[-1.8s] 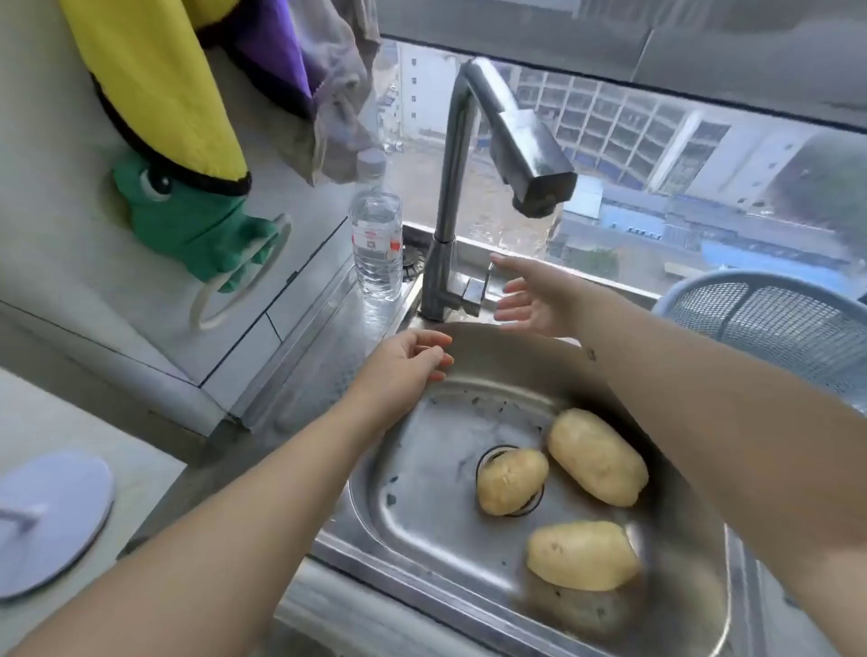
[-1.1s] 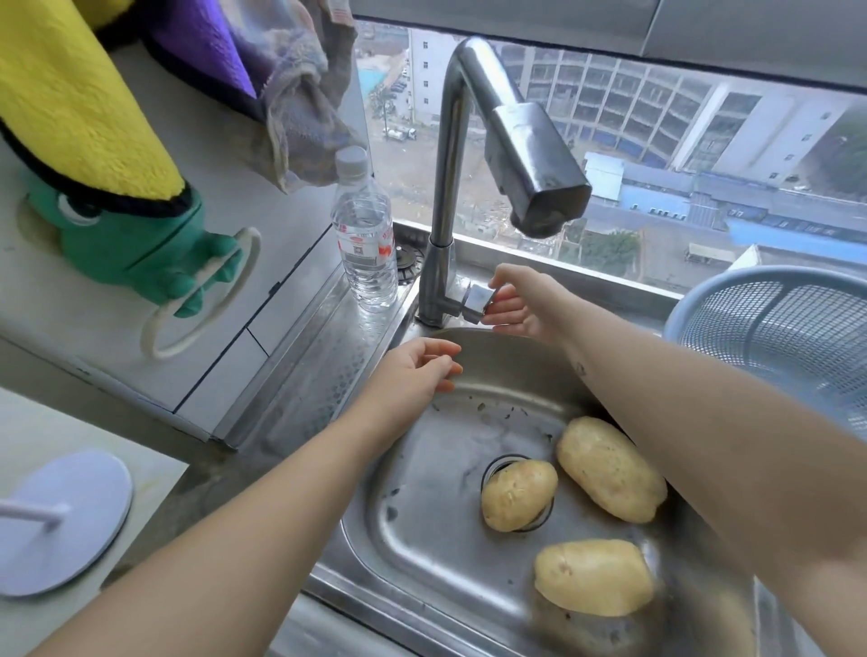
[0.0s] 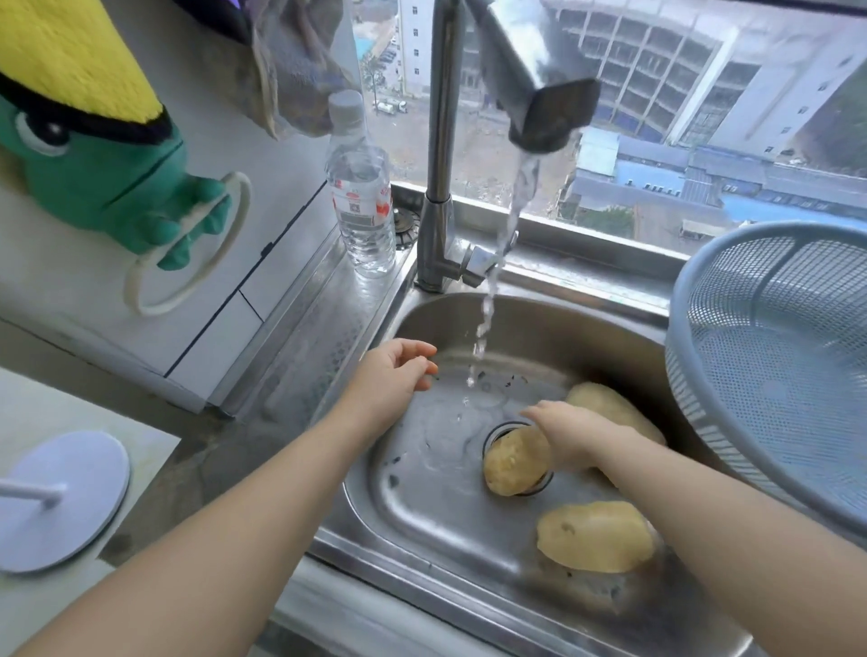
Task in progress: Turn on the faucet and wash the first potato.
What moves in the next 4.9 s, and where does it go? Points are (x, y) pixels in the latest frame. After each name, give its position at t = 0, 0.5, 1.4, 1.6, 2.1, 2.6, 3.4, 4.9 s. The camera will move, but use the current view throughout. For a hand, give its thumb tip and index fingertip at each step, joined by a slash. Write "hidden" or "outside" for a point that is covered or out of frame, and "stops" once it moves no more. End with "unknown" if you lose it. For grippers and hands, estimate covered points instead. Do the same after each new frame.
yellow potato: (518, 461) (513, 466) (453, 415) (454, 390) (450, 351) (447, 372) (470, 370) (448, 414)
left hand: (421, 357)/(436, 348) (415, 371)/(430, 361) (471, 377)/(451, 360) (477, 345)/(472, 337) (461, 287)/(478, 307) (480, 322)/(476, 310) (475, 282)/(502, 326) (480, 402)/(459, 365)
right hand: (545, 454)/(522, 411) (539, 470)/(509, 428) (442, 431)/(491, 367) (440, 377)/(475, 344) (498, 317)/(463, 314) (505, 307)/(454, 326) (449, 325)/(517, 300) (503, 376)/(472, 397)

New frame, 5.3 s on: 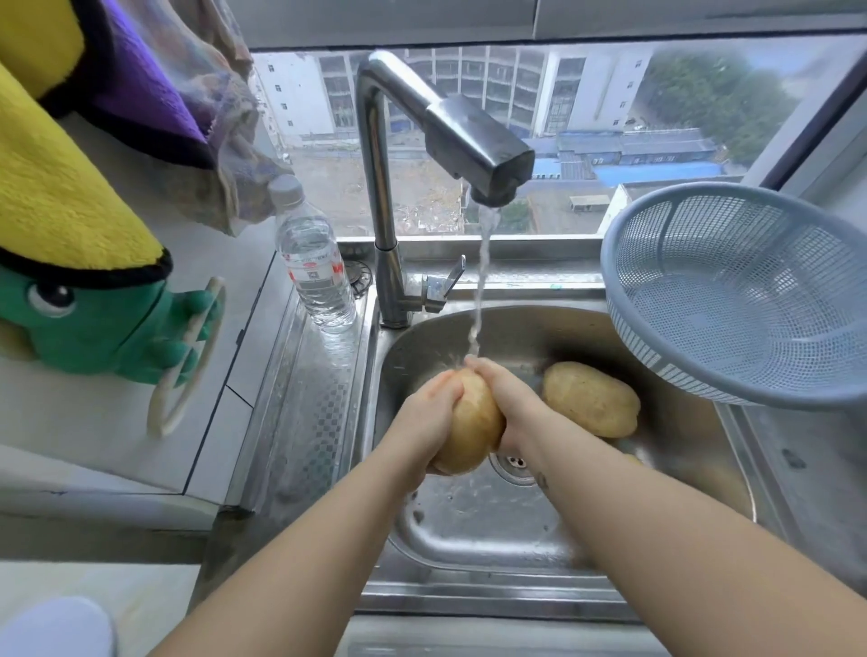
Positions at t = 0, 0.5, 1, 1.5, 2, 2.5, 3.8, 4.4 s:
yellow potato: (465, 421) (459, 415) (469, 419) (494, 401) (480, 409) (508, 386) (479, 405) (481, 396)
left hand: (454, 376)/(460, 363) (455, 378)/(473, 398) (452, 376)/(463, 391) (459, 347)/(477, 357) (478, 366)/(444, 349) (479, 327)/(500, 320) (456, 363)/(476, 376) (508, 387)/(467, 340)
right hand: (456, 360)/(454, 387) (447, 374)/(472, 348) (489, 374)/(471, 393) (472, 394)/(488, 375) (500, 359)/(485, 393) (496, 361)/(492, 381) (444, 388)/(486, 351) (501, 358)/(472, 380)

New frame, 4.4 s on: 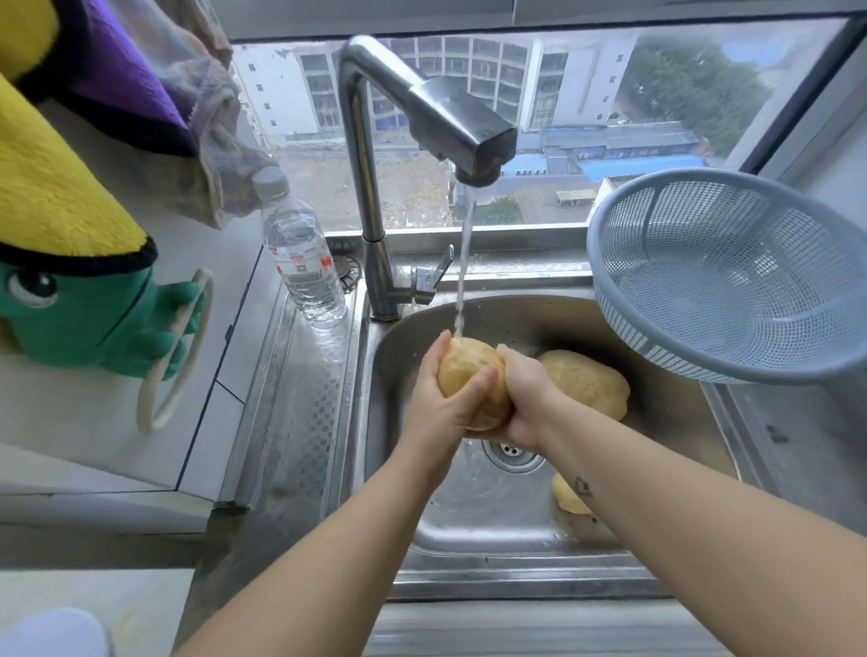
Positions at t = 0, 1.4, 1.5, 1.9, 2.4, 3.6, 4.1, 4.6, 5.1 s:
yellow potato: (473, 383) (466, 397) (463, 394) (464, 397) (466, 406) (455, 416) (457, 408) (464, 390) (462, 391)
left hand: (499, 372)/(457, 328) (452, 335)/(463, 351) (444, 336)/(467, 356) (432, 338)/(449, 334) (478, 359)/(456, 342) (449, 369)/(458, 363) (446, 363)/(469, 374) (468, 361)/(444, 348) (422, 352)/(434, 354)
right hand: (492, 346)/(464, 369) (452, 346)/(458, 355) (426, 399)/(456, 346) (442, 353)/(451, 355) (489, 365)/(466, 392) (460, 361)/(445, 372) (454, 341)/(436, 357) (501, 348)/(486, 364) (446, 344)/(456, 359)

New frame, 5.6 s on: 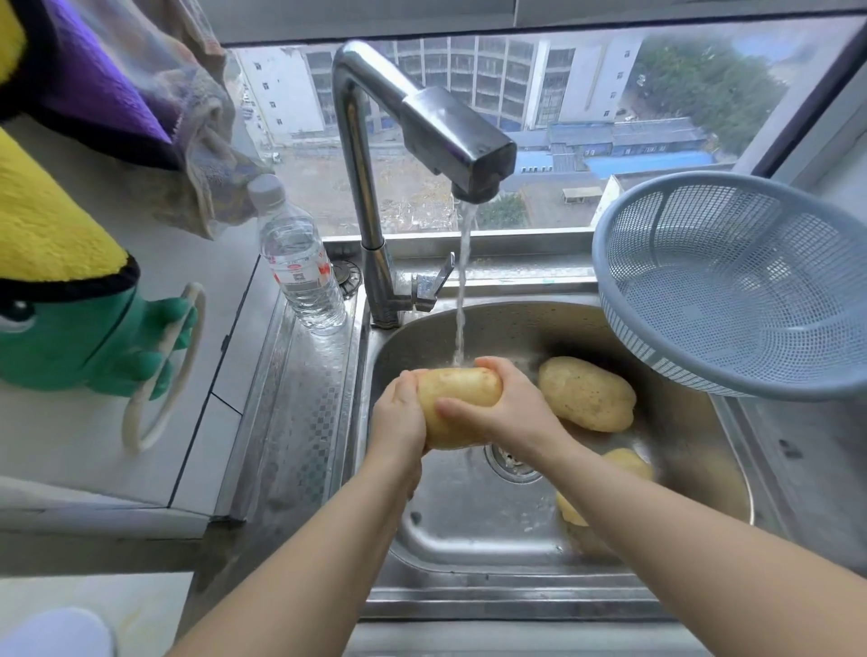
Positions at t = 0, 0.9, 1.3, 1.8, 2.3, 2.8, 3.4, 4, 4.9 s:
yellow potato: (455, 405) (444, 408) (439, 409) (452, 412) (452, 410) (442, 411) (441, 405) (453, 410) (489, 404)
left hand: (405, 370)/(434, 370) (394, 396)/(415, 381) (387, 396)/(406, 380) (398, 396)/(418, 385) (437, 379)/(441, 387) (416, 380)/(428, 408) (408, 383)/(428, 398) (442, 382)/(430, 377) (492, 369)/(466, 360)
right hand: (435, 401)/(468, 358) (474, 348)/(464, 354) (449, 358)/(456, 353) (452, 361)/(454, 362) (443, 389)/(453, 359) (456, 367)/(442, 357) (479, 358)/(457, 370) (495, 370)/(465, 383) (516, 369)/(498, 384)

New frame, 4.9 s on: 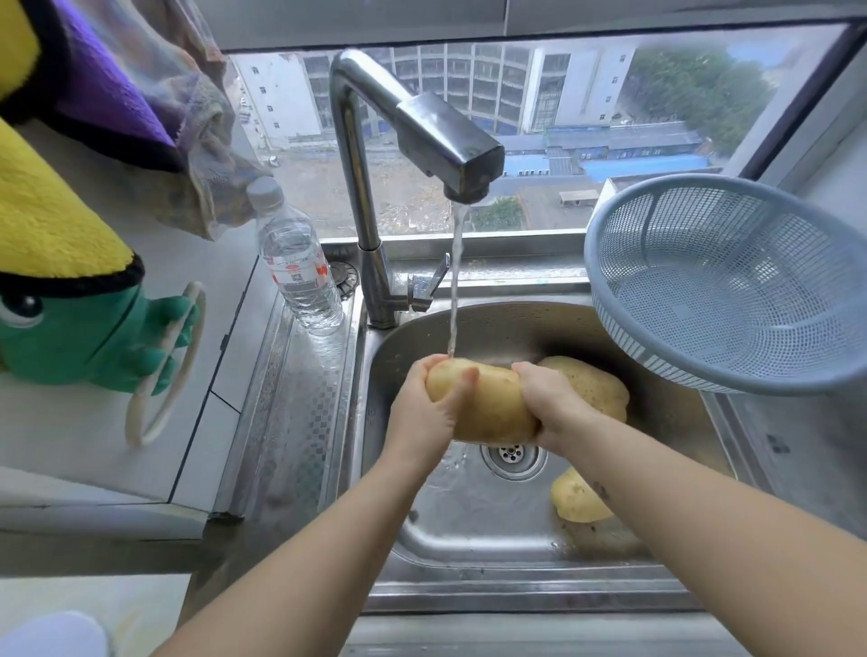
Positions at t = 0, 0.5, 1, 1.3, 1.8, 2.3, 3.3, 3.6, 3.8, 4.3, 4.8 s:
yellow potato: (484, 401) (479, 402) (465, 393) (453, 391) (450, 391) (454, 383) (434, 386) (455, 361) (434, 372) (453, 385) (455, 390)
left hand: (486, 365)/(460, 358) (436, 355)/(452, 359) (467, 353)/(419, 339) (451, 351)/(419, 338) (414, 340)/(405, 327) (415, 332)/(417, 321) (424, 375)/(458, 366) (408, 329)/(446, 342) (383, 328)/(436, 352) (415, 332)/(455, 357) (467, 328)/(469, 346)
right hand: (510, 367)/(492, 382) (459, 407)/(477, 367) (486, 355)/(468, 386) (477, 366)/(458, 371) (464, 353)/(446, 359) (446, 384)/(440, 356) (438, 335)/(422, 333) (480, 318)/(449, 337) (458, 306)/(438, 330) (425, 340)/(433, 320) (486, 323)/(478, 322)

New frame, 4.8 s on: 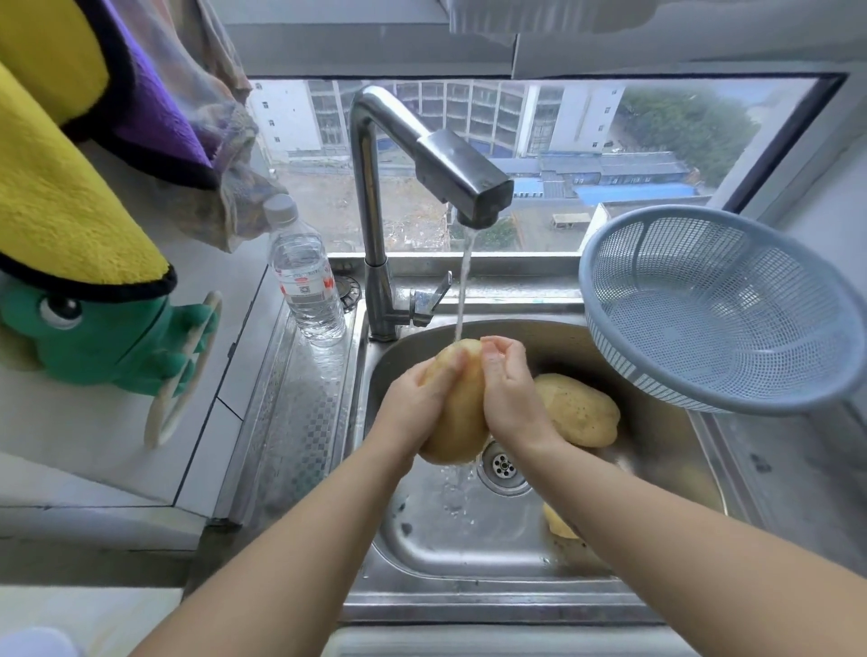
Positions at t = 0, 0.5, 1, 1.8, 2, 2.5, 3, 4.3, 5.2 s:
yellow potato: (455, 402) (465, 396) (456, 409) (462, 376) (457, 378) (461, 390) (435, 363) (414, 316) (466, 500)
left hand: (469, 343)/(469, 361) (446, 357)/(454, 329) (447, 334)/(474, 370) (445, 331)/(470, 335) (433, 334)/(463, 337) (442, 349)/(467, 352) (416, 334)/(442, 354) (412, 257)/(374, 245) (439, 441)/(430, 452)
right hand: (487, 339)/(478, 338) (488, 327)/(464, 337) (486, 341)/(466, 332) (457, 311)/(462, 297) (442, 359)/(436, 325) (453, 319)/(452, 344) (414, 350)/(442, 295) (439, 315)/(405, 312) (435, 471)/(458, 479)

